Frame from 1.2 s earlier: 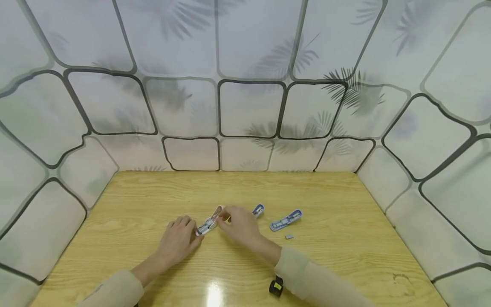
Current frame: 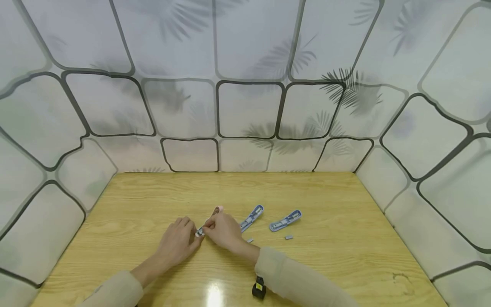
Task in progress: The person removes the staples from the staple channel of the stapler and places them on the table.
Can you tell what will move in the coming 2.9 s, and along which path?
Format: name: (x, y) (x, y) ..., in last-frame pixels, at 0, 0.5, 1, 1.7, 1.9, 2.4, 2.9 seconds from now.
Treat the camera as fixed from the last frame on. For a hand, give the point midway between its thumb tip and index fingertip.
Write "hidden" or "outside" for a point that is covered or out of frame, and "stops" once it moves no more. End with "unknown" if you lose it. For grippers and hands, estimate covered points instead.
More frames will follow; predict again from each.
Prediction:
small silver strip of staples: hidden hidden (202, 229) (211, 221) (214, 224) (210, 248) (208, 250)
right hand: (203, 228) (203, 229) (203, 228) (213, 224) (216, 227) (211, 245) (211, 248)

